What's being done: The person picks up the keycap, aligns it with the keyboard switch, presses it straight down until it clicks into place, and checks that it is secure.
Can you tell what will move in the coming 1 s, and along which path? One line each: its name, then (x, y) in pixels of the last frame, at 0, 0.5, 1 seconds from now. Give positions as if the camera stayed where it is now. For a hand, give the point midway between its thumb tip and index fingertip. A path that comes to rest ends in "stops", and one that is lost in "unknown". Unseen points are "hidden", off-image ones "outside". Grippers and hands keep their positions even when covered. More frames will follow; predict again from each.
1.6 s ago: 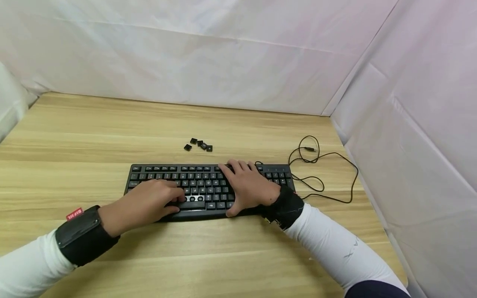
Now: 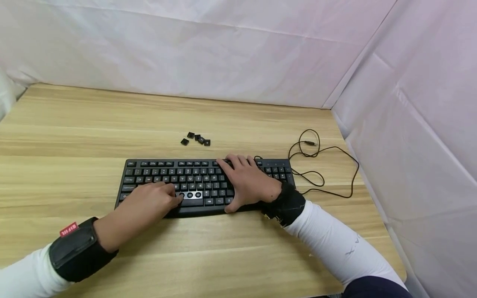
left hand: (172, 204) (172, 192) (160, 191)

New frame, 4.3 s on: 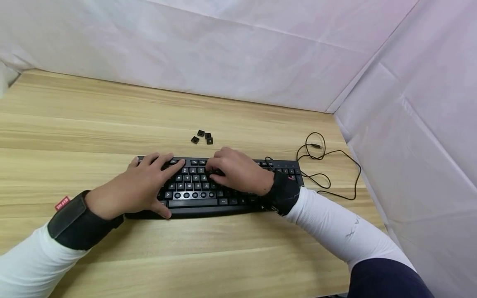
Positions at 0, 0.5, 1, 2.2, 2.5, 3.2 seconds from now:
small black keycap: (209, 174) (209, 174) (196, 193) stops
right hand: (208, 175) (206, 177) (196, 197) stops

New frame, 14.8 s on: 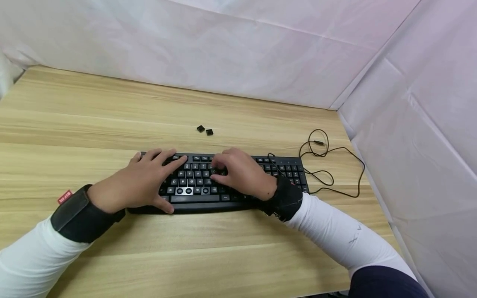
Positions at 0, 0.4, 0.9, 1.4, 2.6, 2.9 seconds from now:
small black keycap: (213, 171) (207, 175) (181, 190) (180, 191) (179, 191) hidden
right hand: (210, 175) (203, 178) (180, 194) stops

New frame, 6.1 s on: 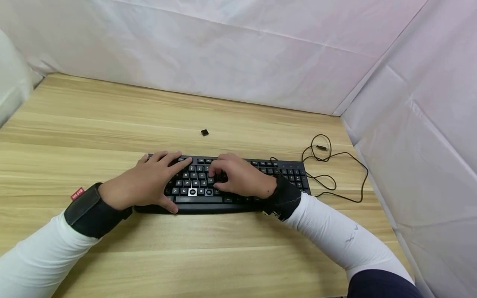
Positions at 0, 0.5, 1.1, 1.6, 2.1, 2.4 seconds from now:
small black keycap: (212, 180) (210, 180) (208, 190) stops
right hand: (211, 183) (208, 182) (206, 193) stops

